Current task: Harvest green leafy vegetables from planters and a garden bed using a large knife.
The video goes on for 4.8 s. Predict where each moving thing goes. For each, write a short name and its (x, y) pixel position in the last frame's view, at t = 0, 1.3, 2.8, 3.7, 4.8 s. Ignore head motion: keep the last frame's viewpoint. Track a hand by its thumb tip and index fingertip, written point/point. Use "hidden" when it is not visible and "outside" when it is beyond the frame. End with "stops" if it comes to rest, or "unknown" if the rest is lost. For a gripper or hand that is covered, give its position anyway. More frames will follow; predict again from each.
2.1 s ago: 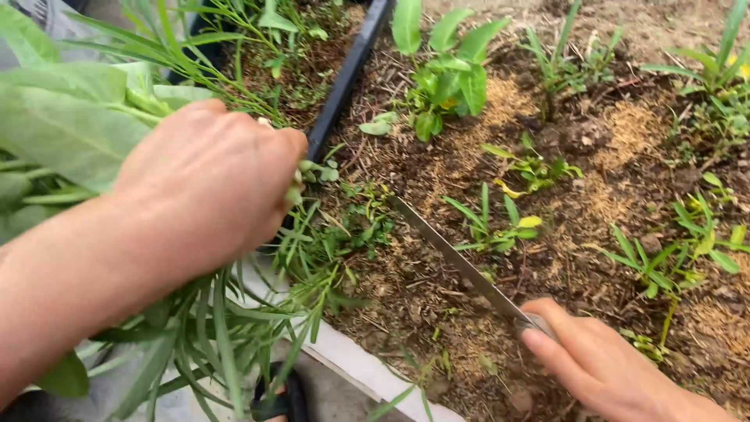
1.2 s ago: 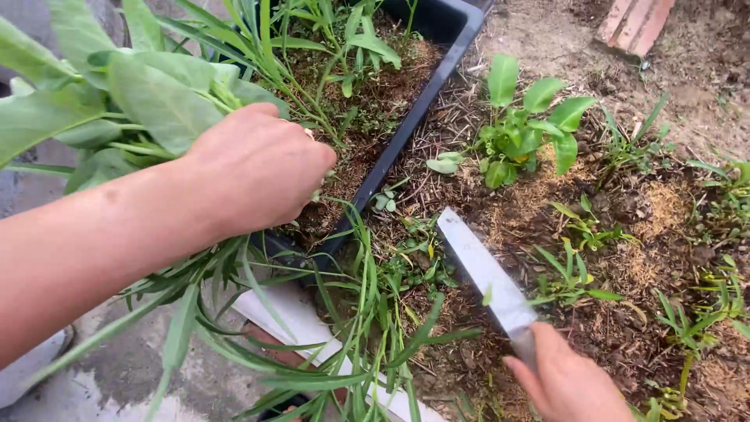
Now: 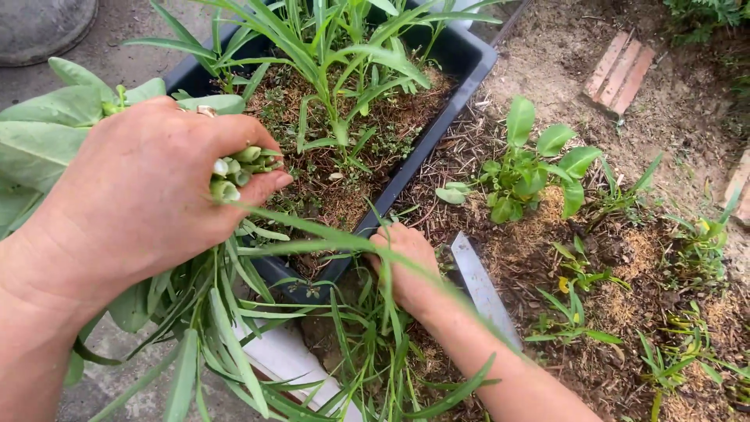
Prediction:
bunch of leafy greens: (105, 182) (90, 201) (115, 207) (132, 205) (157, 199)
long grass stalk: (352, 244) (531, 132) (425, 139) stops
long grass stalk: hidden hidden (520, 297) (493, 264) (496, 302)
left hand: (279, 183)/(256, 156) (244, 197)/(227, 179) (273, 201)/(251, 180) (288, 208)/(273, 186) (295, 216)/(279, 202)
right hand: (375, 259)/(378, 252) (461, 195)/(465, 210) (369, 321)/(369, 315) (368, 346)/(363, 336) (385, 358)/(394, 361)

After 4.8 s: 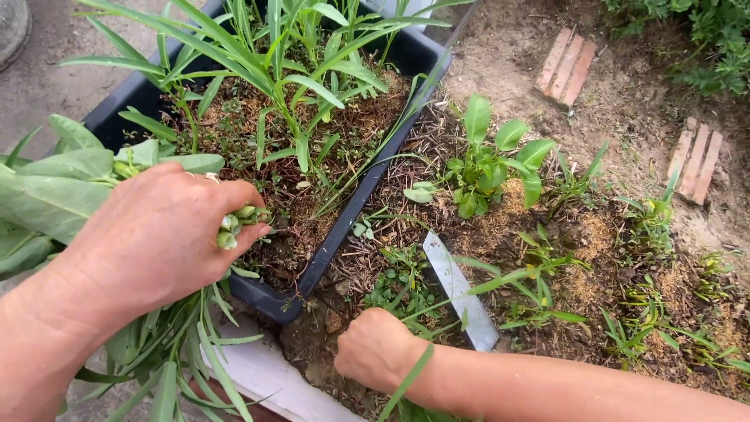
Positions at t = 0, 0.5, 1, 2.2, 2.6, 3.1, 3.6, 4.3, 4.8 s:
bunch of leafy greens: (100, 229) (115, 187) (112, 202) (112, 226) (112, 229) (114, 227) (113, 228) (124, 227) (125, 227)
long grass stalk: (463, 295) (480, 332) (471, 317) (374, 92) stops
small leafy weed clump: (401, 279) (401, 279) (401, 279) (401, 279) (401, 279) (383, 278) (386, 274) (403, 271) (460, 231)
left hand: (258, 232)/(239, 219) (241, 235)/(232, 221) (257, 234)/(241, 222) (253, 243)/(240, 220) (256, 249)/(245, 226) (259, 253)/(242, 233) (262, 254)/(245, 238) stops
right hand: (361, 362)/(370, 364) (387, 345)/(398, 341) (387, 357)/(391, 356) (432, 303)/(421, 289) (422, 252)/(429, 246) (384, 274)/(402, 258) (392, 275)/(399, 272) (390, 284)/(392, 280) (422, 255)/(431, 245)

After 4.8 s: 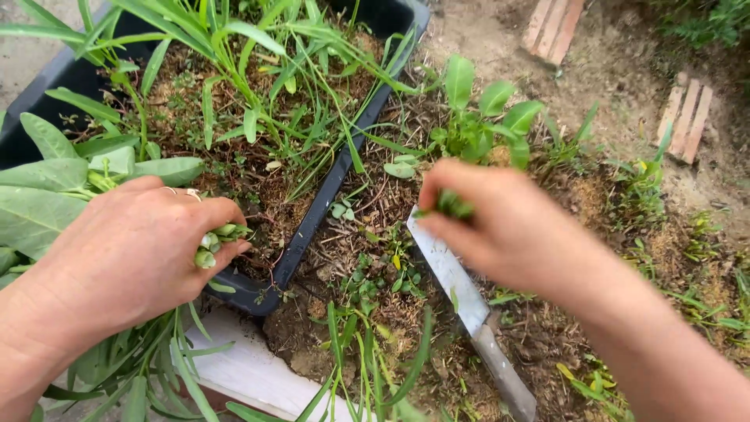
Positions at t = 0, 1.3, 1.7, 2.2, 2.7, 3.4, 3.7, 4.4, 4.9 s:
bunch of leafy greens: (76, 229) (207, 247) (223, 283) (215, 285) (212, 294) (165, 277) (202, 310) outside outside
large knife: (472, 311) (469, 306) (464, 313) (404, 335) (401, 314) (390, 315) (381, 341) (395, 279) (384, 214)
left hand: (237, 247)/(217, 234) (388, 307)/(344, 292) (342, 321)/(341, 315) (330, 319)/(322, 317) (342, 322)/(333, 313) (309, 303)/(306, 296) (324, 345)/(315, 342) (186, 232)/(144, 216) (212, 241)/(208, 209)
right hand: (413, 234)/(422, 223) (465, 359)/(484, 318) (490, 359)/(485, 331) (418, 364)/(422, 370) (405, 340)/(410, 348) (391, 343)/(394, 351) (398, 370)/(402, 374) (411, 314)/(408, 298) (382, 210)/(374, 225)

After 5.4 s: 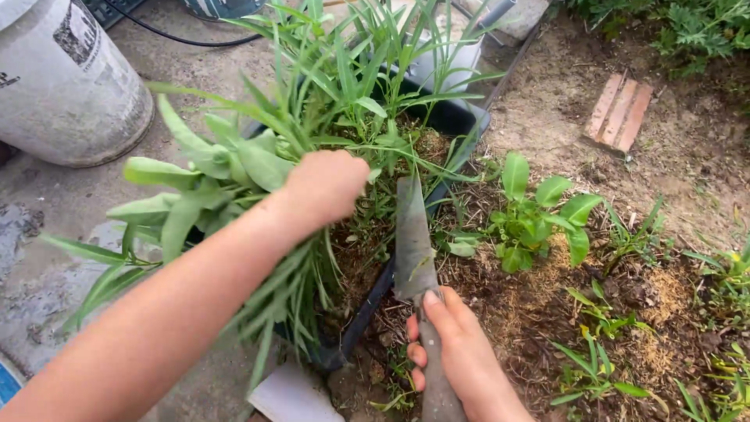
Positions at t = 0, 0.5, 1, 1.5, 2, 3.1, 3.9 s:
bunch of leafy greens: (240, 193) (249, 200) (249, 209) (247, 218) (235, 220) (204, 184) (277, 153)
large knife: (422, 287) (385, 285) (367, 282) (359, 276) (359, 269) (449, 259) (433, 259)
left hand: (347, 201)/(352, 194) (344, 213)/(348, 210) (335, 218)/(337, 214) (335, 230)/(335, 222) (329, 235)/(330, 226) (335, 196)/(342, 180) (353, 144)/(352, 139)
right hand: (424, 293)/(417, 305) (393, 291)/(384, 299) (373, 286)/(364, 296) (357, 281)/(351, 292) (353, 278)/(351, 287) (445, 269)/(455, 289) (434, 253)/(427, 265)

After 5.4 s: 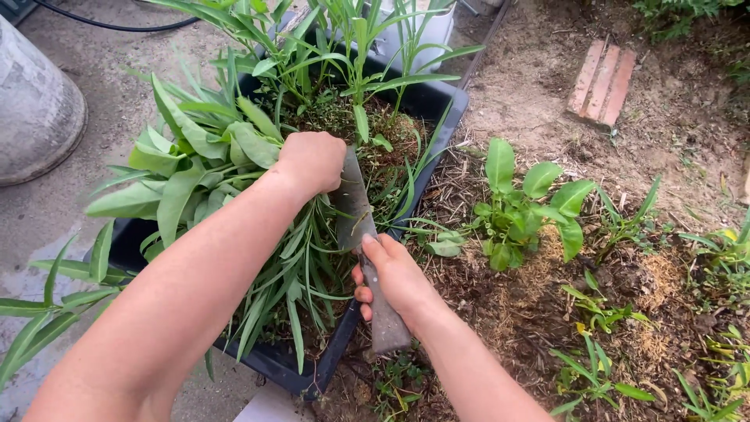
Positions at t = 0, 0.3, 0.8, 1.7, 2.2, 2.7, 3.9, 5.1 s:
bunch of leafy greens: (234, 176) (223, 173) (215, 162) (268, 128) (257, 146) (256, 120) (297, 127) (298, 114)
large knife: (363, 240) (345, 248) (394, 234) (397, 221) (377, 205) (388, 202) (452, 228) (412, 175)
left hand: (325, 176)/(327, 167) (330, 166)/(317, 146) (324, 163)/(326, 155) (356, 132)/(359, 128) (355, 143)/(357, 134) (355, 120)/(358, 112) (395, 149)/(398, 146) (394, 104)/(390, 93)
right hand: (362, 238)/(357, 252) (344, 247)/(342, 259) (391, 236)/(387, 249) (391, 216)/(390, 231) (375, 204)/(371, 219) (388, 200)/(384, 215) (457, 220)/(446, 237) (406, 169)/(400, 183)

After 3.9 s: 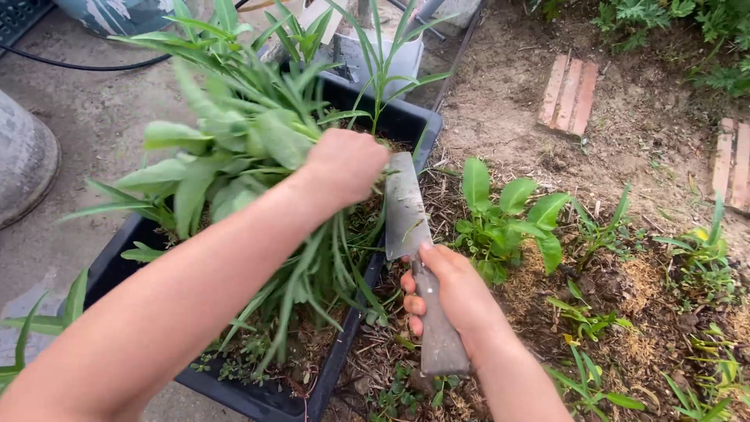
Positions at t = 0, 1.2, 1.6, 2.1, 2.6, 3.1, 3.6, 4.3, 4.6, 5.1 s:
bunch of leafy greens: (258, 158) (258, 146) outside outside (33, 249) outside (44, 246) (57, 240) (45, 244) outside
large knife: (416, 252) (375, 200) (360, 230) (275, 322) (286, 325) (318, 329) (256, 362) (237, 355) (235, 355) (231, 320)
left hand: (359, 173)/(362, 170) (353, 131)/(349, 121) (23, 129)/outside outside (181, 254)/(186, 252) (153, 251)/(180, 239) (189, 257)/(192, 259) (200, 255)/(199, 259) (192, 261)/(191, 263) (104, 260)/(134, 232)
right hand: (420, 244)/(412, 260) (368, 195)/(365, 208) (364, 242)/(361, 250) (275, 333)/(296, 349) (298, 359)/(298, 365) (333, 339)/(329, 348) (273, 345)/(265, 381) (254, 345)/(239, 374) (250, 344)/(237, 371) (230, 318)/(232, 339)

